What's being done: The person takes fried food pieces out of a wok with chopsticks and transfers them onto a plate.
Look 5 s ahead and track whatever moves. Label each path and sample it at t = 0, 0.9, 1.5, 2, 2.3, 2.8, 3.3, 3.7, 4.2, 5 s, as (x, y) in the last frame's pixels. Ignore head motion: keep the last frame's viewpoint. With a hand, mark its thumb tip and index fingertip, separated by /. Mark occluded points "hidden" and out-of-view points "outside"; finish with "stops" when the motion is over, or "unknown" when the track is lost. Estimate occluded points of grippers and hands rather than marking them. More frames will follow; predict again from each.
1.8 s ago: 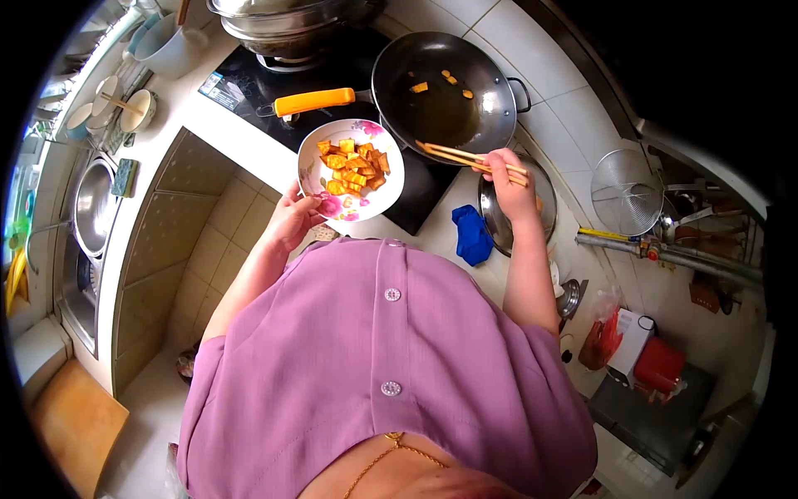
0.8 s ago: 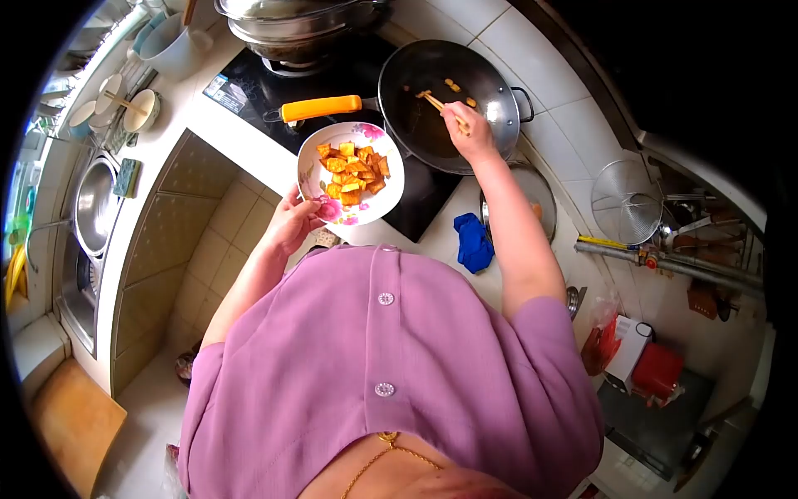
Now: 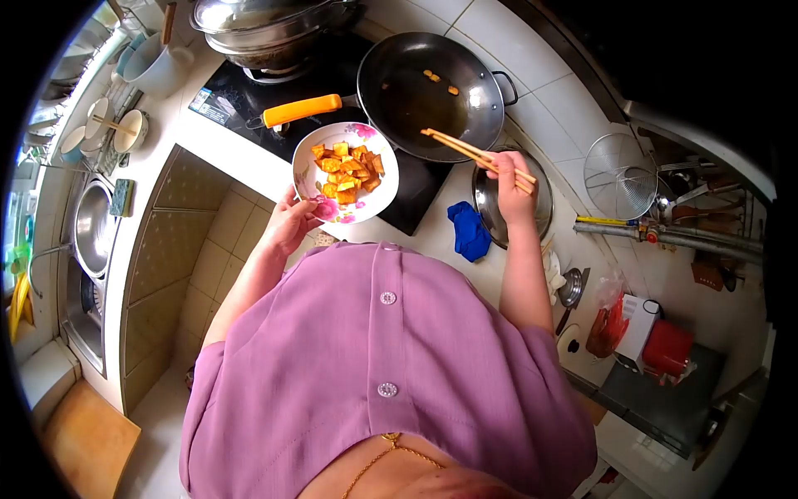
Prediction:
pair of wooden chopsticks: (480, 157) (466, 136) (483, 109) (476, 164) (448, 174) (457, 89) (464, 83) (474, 86) (470, 113) (477, 161)
small fried food piece: (453, 90) (453, 90) (446, 91) (427, 154) (374, 167) hidden hidden hidden hidden hidden
small fried food piece: (435, 77) (435, 77) (435, 77) (435, 77) (435, 77) (435, 77) (434, 70) (435, 78) (425, 114) (413, 149)
right hand: (497, 156)/(487, 161) (497, 136)/(484, 139) (494, 105)/(493, 107) (500, 152)/(490, 160) (479, 164)/(469, 174) (458, 87)/(460, 87) (468, 77)/(467, 79) (487, 77)/(479, 84) (486, 101)/(481, 109) (497, 155)/(488, 163)

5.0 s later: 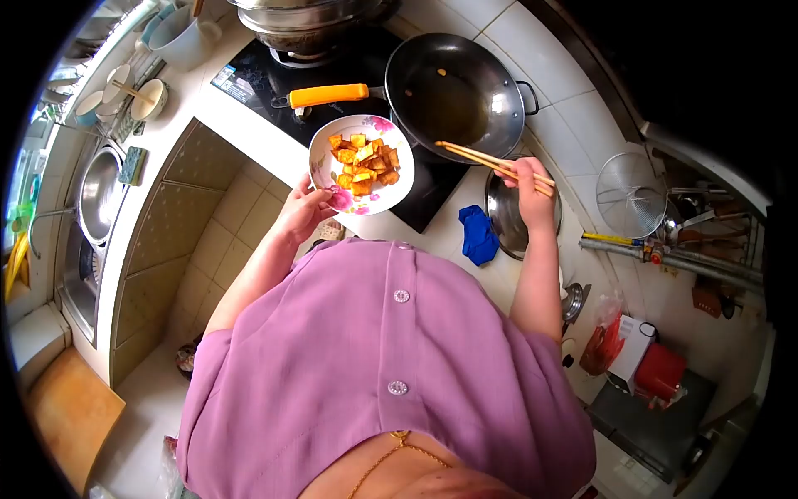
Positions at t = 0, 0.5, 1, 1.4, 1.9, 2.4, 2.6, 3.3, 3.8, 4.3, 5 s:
white floral plate: (362, 165) (361, 161) (361, 156) (361, 157) (361, 160) (358, 162) (357, 161) (360, 162) (361, 162) (371, 169) (501, 275)
pair of wooden chopsticks: (496, 165) (489, 111) (473, 86) (489, 154) (455, 180) (452, 116) (446, 112) (460, 116) (478, 143) (462, 192) (534, 344)
small fried food piece: (441, 71) (441, 71) (451, 71) (440, 144) hidden hidden hidden hidden hidden hidden hidden
tiny fried crumb: (409, 92) (409, 92) (409, 92) (409, 92) (409, 92) (409, 92) (409, 92) (406, 99) (410, 117) hidden hidden
left hand: (330, 193)/(329, 169) (328, 191)/(327, 168) (327, 189)/(323, 167) (330, 187)/(327, 165) (330, 189)/(327, 167) (327, 193)/(324, 169) (327, 193)/(323, 170) (329, 191)/(326, 168) (331, 190)/(328, 168) (333, 188)/(337, 168) (459, 264)/(468, 255)
right hand: (517, 160)/(507, 167) (502, 108)/(496, 110) (474, 84)/(475, 83) (504, 139)/(496, 149) (485, 173)/(472, 181) (458, 112)/(457, 112) (451, 109)/(450, 109) (483, 106)/(472, 112) (512, 140)/(499, 145) (499, 194)/(481, 194) (556, 362)/(545, 356)

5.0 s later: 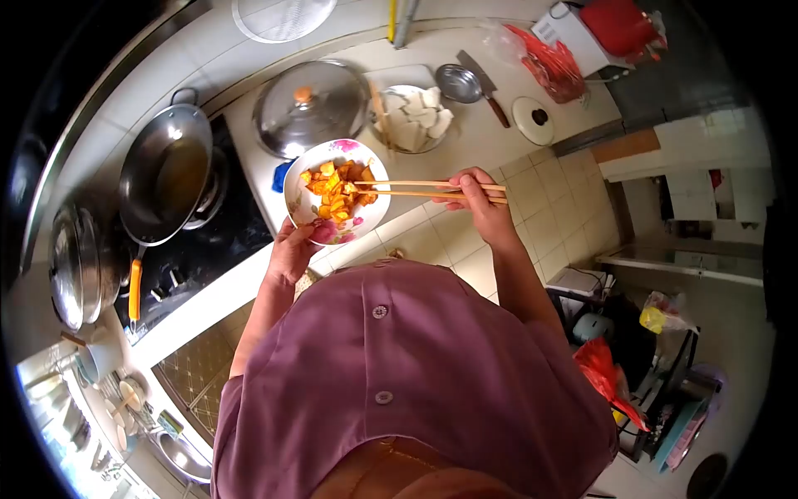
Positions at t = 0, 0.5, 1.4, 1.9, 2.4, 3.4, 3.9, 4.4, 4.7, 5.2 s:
white floral plate: (337, 191) (462, 135) (495, 84) stops
pair of wooden chopsticks: (430, 191) (561, 154) (572, 97) (539, 86) (521, 82) (549, 73) (554, 77) (557, 77) (553, 81) (528, 90)
left hand: (312, 226)/(314, 208) (438, 154)/(435, 140) (487, 94)/(478, 90) (488, 90)/(478, 89) (503, 97)/(486, 96) (497, 120)/(487, 119) (494, 124)/(484, 123) unknown
right hand: (470, 175)/(456, 182) (555, 164)/(542, 163) (580, 114)/(571, 116) (548, 97)/(539, 99) (525, 89)/(520, 92) (536, 83)/(533, 80) (544, 84)/(539, 84) (546, 84)/(540, 84) (547, 87)/(542, 88) (530, 102)/(524, 103)

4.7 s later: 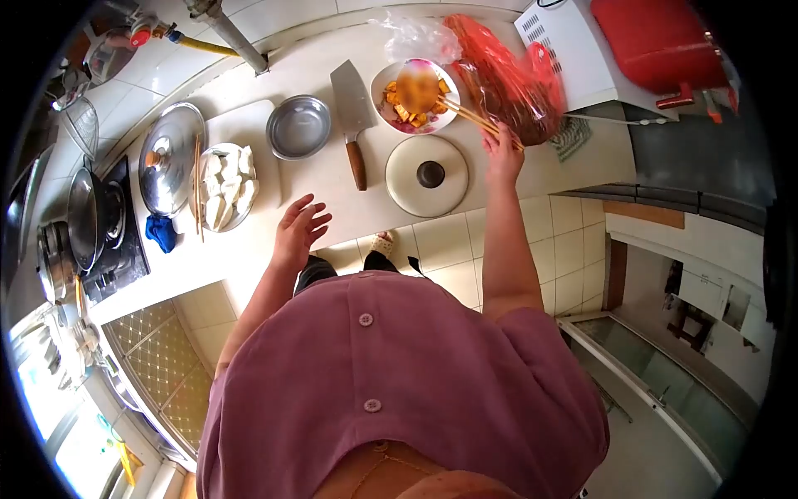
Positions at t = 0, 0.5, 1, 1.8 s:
pair of wooden chopsticks: (479, 122) (461, 125) (453, 129) (453, 129)
left hand: (309, 208)/(312, 196) (309, 204)/(313, 193) (301, 204)/(307, 192) (252, 270)/(247, 252)
right hand: (502, 122)/(497, 122) (491, 137)/(478, 137) (485, 137)/(471, 140) (403, 154)/(400, 151)

